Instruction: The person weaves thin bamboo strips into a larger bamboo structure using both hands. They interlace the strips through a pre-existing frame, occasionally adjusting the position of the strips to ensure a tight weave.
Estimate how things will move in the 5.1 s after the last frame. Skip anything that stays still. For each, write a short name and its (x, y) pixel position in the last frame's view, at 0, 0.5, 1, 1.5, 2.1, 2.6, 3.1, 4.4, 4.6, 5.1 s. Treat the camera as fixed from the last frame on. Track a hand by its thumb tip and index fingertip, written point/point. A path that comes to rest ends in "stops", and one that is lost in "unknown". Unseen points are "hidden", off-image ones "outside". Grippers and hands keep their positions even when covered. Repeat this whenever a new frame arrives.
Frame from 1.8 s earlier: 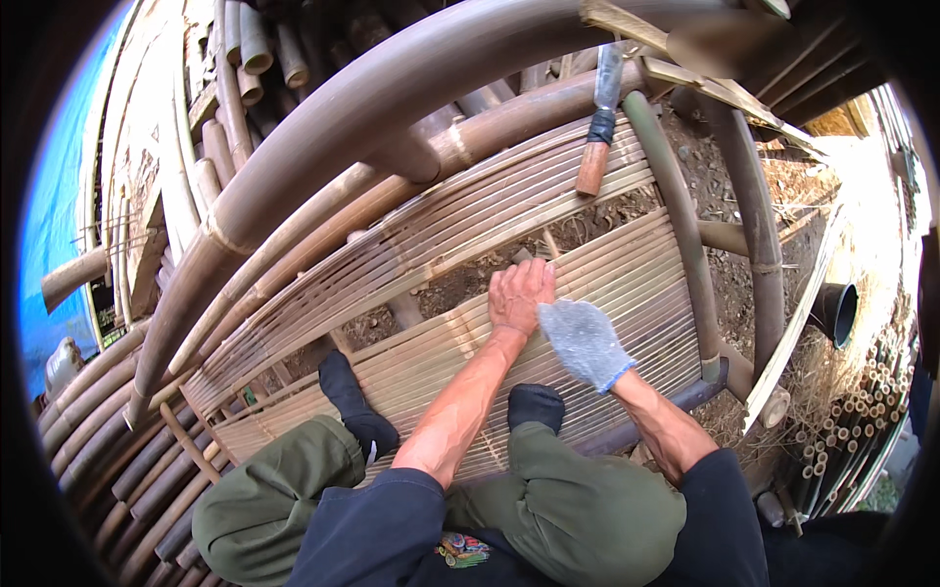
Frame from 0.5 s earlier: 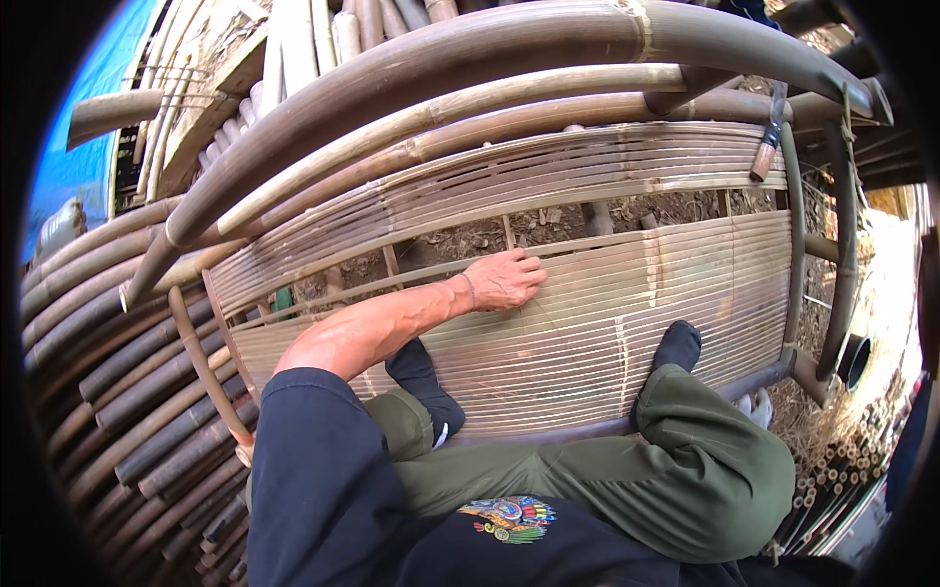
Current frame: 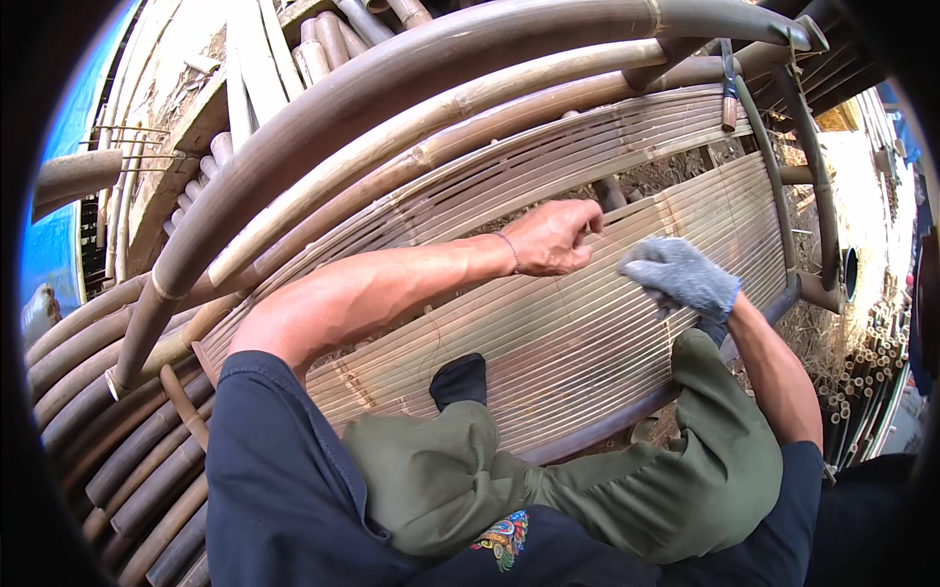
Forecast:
long thin bamboo strip: (513, 258) (510, 260) (510, 260) (510, 260) (507, 258) (503, 263) (503, 269) (503, 267) (489, 273) (456, 292)
thin brown binding thread: (613, 247) (610, 309) (552, 280) (551, 278) (550, 275) (553, 273) (558, 271) (558, 294) (556, 289) (583, 270)
left hand: (584, 246)/(587, 232) (591, 297)/(605, 259) (498, 251)/(496, 251) (517, 247)/(517, 244) (505, 245)/(488, 244) (528, 247)/(518, 262) (534, 260)/(523, 266) (531, 261)/(526, 263) (524, 266)/(509, 255) (443, 337)/(436, 340)
right hand: (627, 270)/(626, 274) (650, 315)/(652, 309) (635, 184)/(644, 190) (549, 236)/(550, 230) (686, 407)/(690, 401) (566, 262)/(579, 248) (586, 285)/(590, 283) (615, 323)/(615, 320) (620, 312)/(620, 308) (762, 251)/(777, 238)

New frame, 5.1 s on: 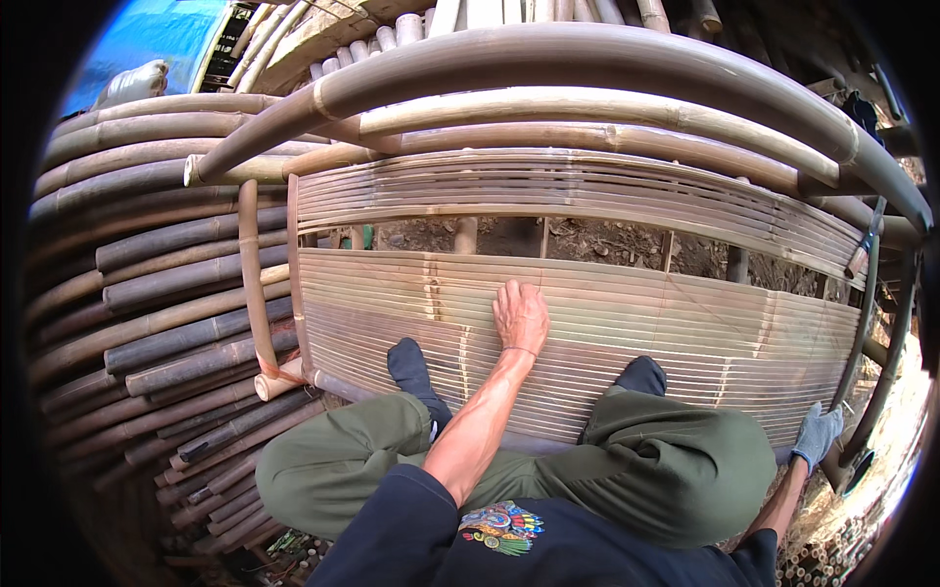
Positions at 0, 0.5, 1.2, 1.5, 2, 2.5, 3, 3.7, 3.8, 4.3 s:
thin brown binding thread: (538, 282) (600, 289) (550, 282) (552, 272) (554, 256) (535, 297) (595, 307) (552, 298) stops
left hand: (545, 294)/(536, 293) (615, 252)/(613, 271) (538, 246)/(539, 245) (558, 249)/(555, 249) (555, 255)/(550, 258) (557, 239)/(554, 247) (558, 240)/(554, 244) (549, 262)/(544, 267) (549, 263)/(545, 268) (544, 263)/(547, 250)
right hand: (819, 402)/(836, 400) (636, 324)/(618, 329) (652, 243)/(660, 249) (584, 253)/(588, 254) (559, 260)/(564, 242) (632, 368)/(632, 362) outside (622, 276)/(624, 255) (633, 270)/(634, 258) (746, 330)/(763, 310)

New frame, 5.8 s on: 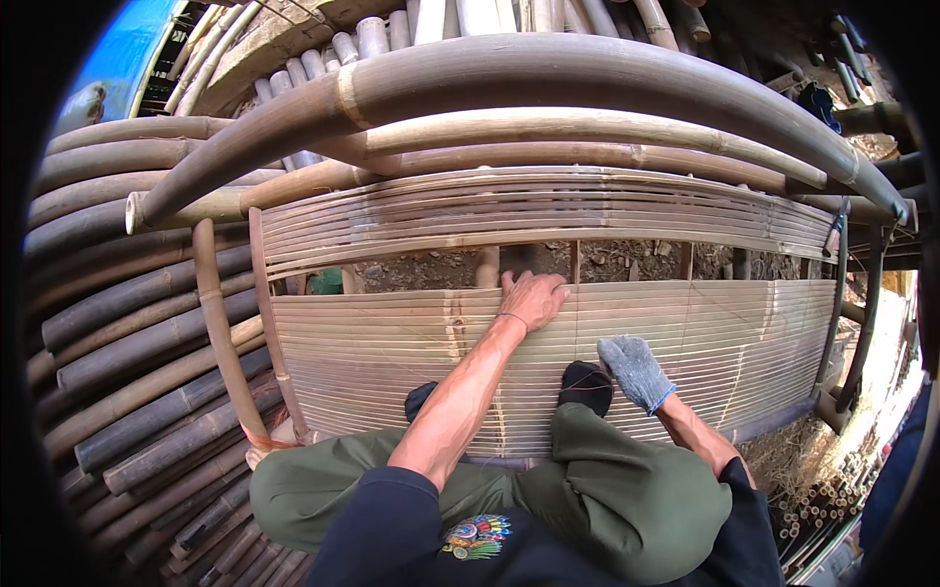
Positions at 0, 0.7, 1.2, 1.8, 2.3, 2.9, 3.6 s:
thin brown binding thread: hidden (466, 300) (549, 259) (579, 268) (464, 293) (371, 314) (371, 311)
left hand: (564, 288)/(560, 277) (477, 289)/(471, 290) (547, 255)/(546, 260) (584, 264)/(571, 272) outside (363, 320)/(375, 303) (368, 311)/(372, 306)
right hand: (610, 358)/(613, 355) (601, 357)/(602, 354) (600, 342)/(602, 361) (592, 345)/(594, 361) (684, 345)/(676, 342) (691, 361)/(707, 334) (402, 348)/(423, 310)

